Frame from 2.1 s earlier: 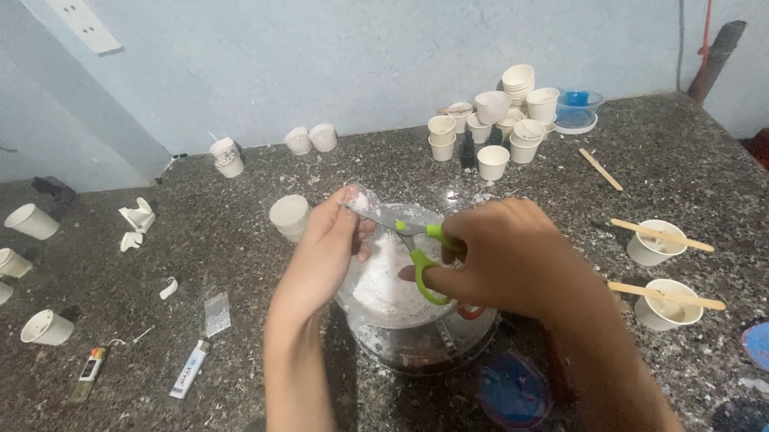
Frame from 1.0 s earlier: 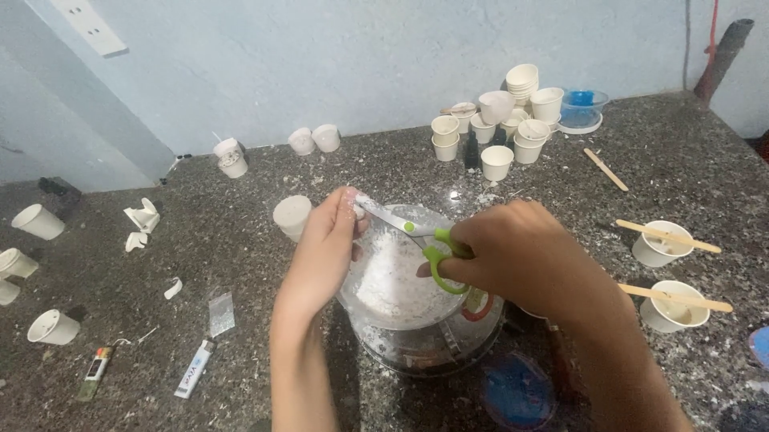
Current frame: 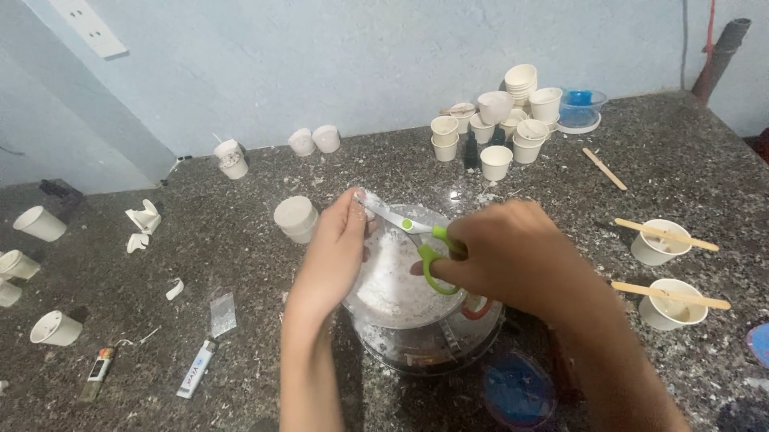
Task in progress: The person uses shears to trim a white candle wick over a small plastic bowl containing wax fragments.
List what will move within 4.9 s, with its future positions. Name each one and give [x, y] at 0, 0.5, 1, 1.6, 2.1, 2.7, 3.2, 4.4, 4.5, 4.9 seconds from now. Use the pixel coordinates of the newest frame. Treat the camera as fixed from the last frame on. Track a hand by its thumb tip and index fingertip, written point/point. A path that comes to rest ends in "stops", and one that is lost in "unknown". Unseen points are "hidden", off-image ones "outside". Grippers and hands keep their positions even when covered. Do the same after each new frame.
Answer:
small white piece of candle wax: [365, 200] [362, 204] [362, 210] [363, 214] [366, 205] [356, 202] [342, 201] [344, 196] [344, 195] [353, 198]
left hand: [363, 201]/[377, 221] [355, 198]/[375, 221] [351, 199]/[372, 217] [358, 197]/[376, 221] [357, 215]/[370, 186] [349, 201]/[369, 215] [335, 197]/[351, 217] [333, 185]/[368, 200] [332, 188]/[362, 207] [347, 190]/[381, 202]

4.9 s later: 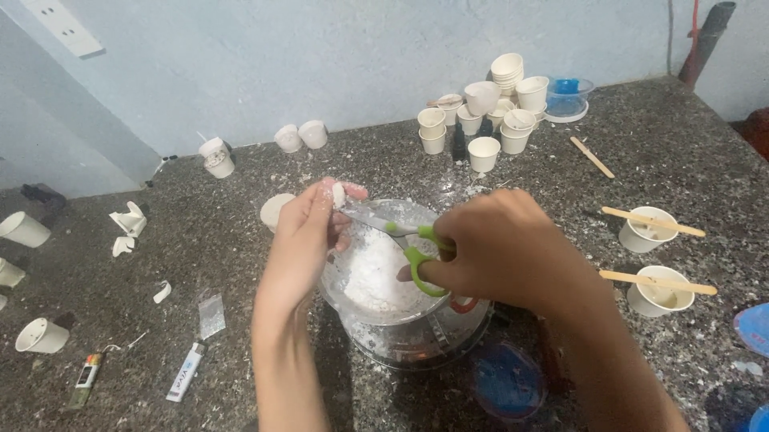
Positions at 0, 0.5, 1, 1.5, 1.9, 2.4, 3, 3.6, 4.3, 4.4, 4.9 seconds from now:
green-handled scissors: [398, 230] [394, 233] [394, 229] [395, 224] [397, 224] [397, 225] [399, 220] [387, 197] [382, 201] stops
small white piece of candle wax: [338, 194] [326, 193] [333, 189] [328, 182] [336, 182] [335, 182] [337, 178] [319, 147] [317, 152] stops
left hand: [331, 187]/[366, 198] [321, 184]/[354, 193] [334, 181]/[367, 174] [331, 182]/[353, 174] [337, 180]/[362, 171] [335, 178]/[365, 174] [336, 175]/[368, 173] [318, 145]/[357, 144] [318, 149]/[354, 145] [314, 145]/[351, 141] [306, 155]/[346, 141]
right hand: [420, 266]/[471, 275] [423, 263]/[461, 270] [399, 273]/[457, 274] [421, 255]/[472, 274] [410, 263]/[467, 272] [420, 261]/[466, 276] [414, 266]/[471, 263] [393, 249]/[473, 255] [395, 245]/[472, 237] [391, 248]/[473, 234] [396, 241]/[480, 229]

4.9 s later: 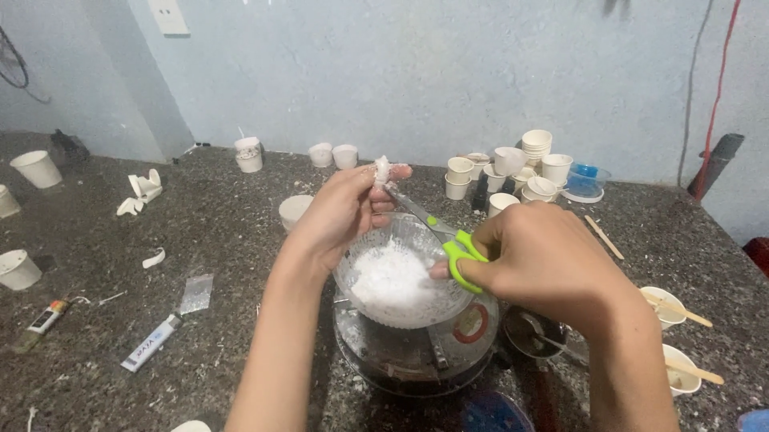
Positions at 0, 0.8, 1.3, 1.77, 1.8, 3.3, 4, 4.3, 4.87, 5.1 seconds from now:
green-handled scissors: [437, 226] [435, 221] [432, 217] [436, 224] [437, 224] [433, 223] [436, 235] [443, 217] [451, 211] [455, 210]
small white piece of candle wax: [382, 172] [381, 168] [378, 166] [377, 169] [377, 169] [383, 173] [373, 178] [384, 177] [398, 180] [409, 186]
left hand: [377, 173]/[412, 171] [380, 166]/[410, 170] [380, 159]/[411, 168] [379, 165]/[409, 167] [380, 163]/[409, 167] [383, 168]/[410, 176] [372, 154]/[376, 189] [378, 159]/[395, 176] [394, 170]/[394, 191] [403, 183]/[405, 199]
right hand: [438, 263]/[522, 265] [425, 265]/[513, 270] [430, 263]/[507, 272] [438, 263]/[520, 271] [434, 265]/[521, 270] [426, 263]/[514, 267] [453, 280]/[517, 286] [448, 257]/[525, 264] [454, 247]/[533, 262] [463, 249]/[535, 258]

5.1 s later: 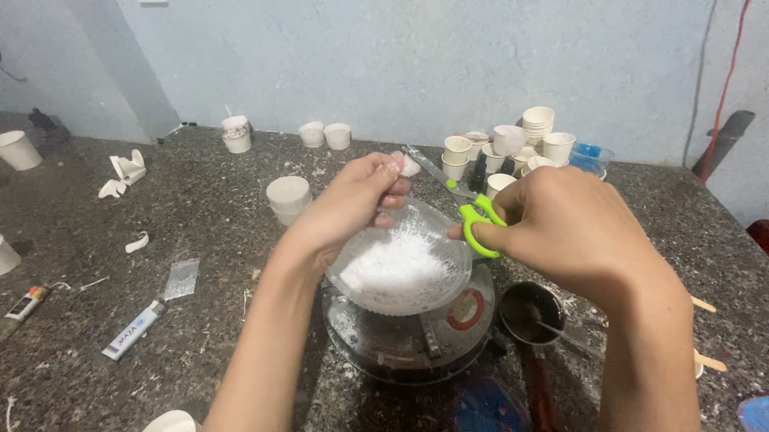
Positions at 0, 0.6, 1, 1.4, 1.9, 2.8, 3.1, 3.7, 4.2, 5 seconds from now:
green-handled scissors: [458, 191] [452, 195] [452, 195] [447, 203] [443, 201] [437, 206] [434, 211] stops
small white piece of candle wax: [408, 166] [396, 158] [392, 158] [389, 160] [381, 156] [387, 164] [379, 168] [380, 172] stops
left hand: [402, 162]/[405, 180] [388, 147]/[392, 172] [383, 145]/[391, 168] [382, 147]/[390, 163] [378, 142]/[377, 174] [385, 150]/[382, 180] [376, 159]/[378, 181] [376, 156]/[368, 180] [376, 163]/[380, 182] [375, 167]/[379, 183]
right hand: [466, 232]/[543, 242] [442, 238]/[539, 249] [457, 238]/[536, 244] [443, 241]/[534, 246] [448, 238]/[528, 243] [437, 237]/[523, 253] [445, 247]/[524, 243] [429, 255]/[524, 246] [444, 255]/[514, 262] [431, 254]/[518, 254]

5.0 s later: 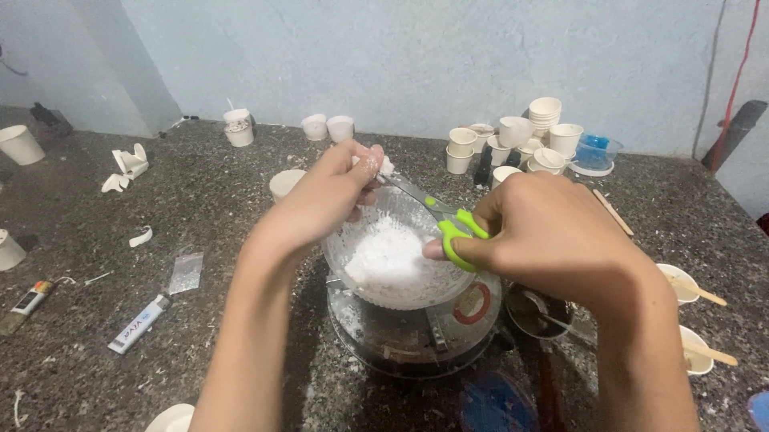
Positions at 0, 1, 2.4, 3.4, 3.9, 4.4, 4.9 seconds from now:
green-handled scissors: [437, 209] [443, 231] [445, 198] [448, 201] [443, 200] [449, 200] [463, 212]
small white piece of candle wax: [384, 168] [384, 163] [388, 158] [385, 163] [385, 164] [380, 165] [343, 164]
left hand: [376, 160]/[380, 176] [376, 160]/[381, 176] [385, 161]/[391, 186] [380, 162]/[374, 194] [382, 163]/[381, 190] [380, 158]/[372, 190] [341, 154]/[325, 192]
right hand: [433, 249]/[523, 249] [462, 266]/[531, 269] [460, 239]/[535, 246] [447, 242]/[541, 240] [450, 242]/[534, 245] [460, 228]/[544, 238] [510, 233]/[544, 242]

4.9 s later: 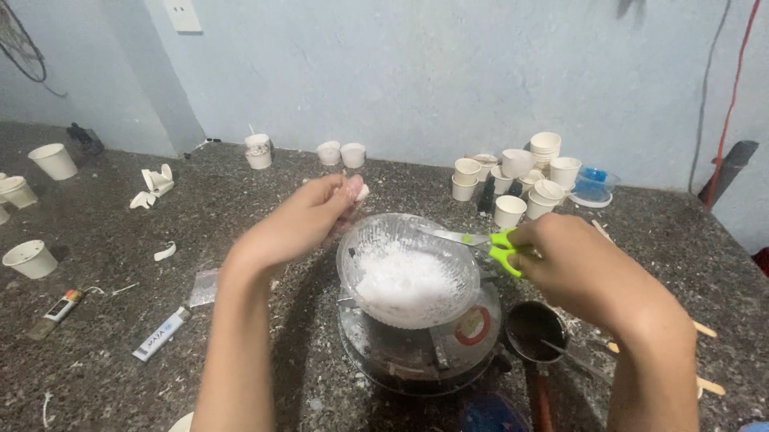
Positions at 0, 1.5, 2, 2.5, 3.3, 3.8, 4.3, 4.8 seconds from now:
green-handled scissors: [472, 240] [456, 225] [452, 221] [450, 225] [471, 190] [448, 218] [458, 219] [454, 225]
small white piece of candle wax: [362, 192] [321, 213] [346, 213] [339, 205] [369, 191] [380, 190] [389, 195] [389, 196]
left hand: [360, 183]/[343, 217] [314, 215]/[320, 229] [340, 212]/[340, 233] [336, 203]/[336, 221] [358, 196]/[367, 208] [374, 192]/[379, 200] [385, 198]/[387, 203] [385, 203]/[387, 205]
right hand: [517, 262]/[549, 271] [481, 250]/[500, 272] [481, 249]/[510, 261] [487, 252]/[520, 260] [496, 223]/[496, 224] [477, 242]/[487, 247] [481, 255]/[504, 263] [482, 258]/[502, 268]

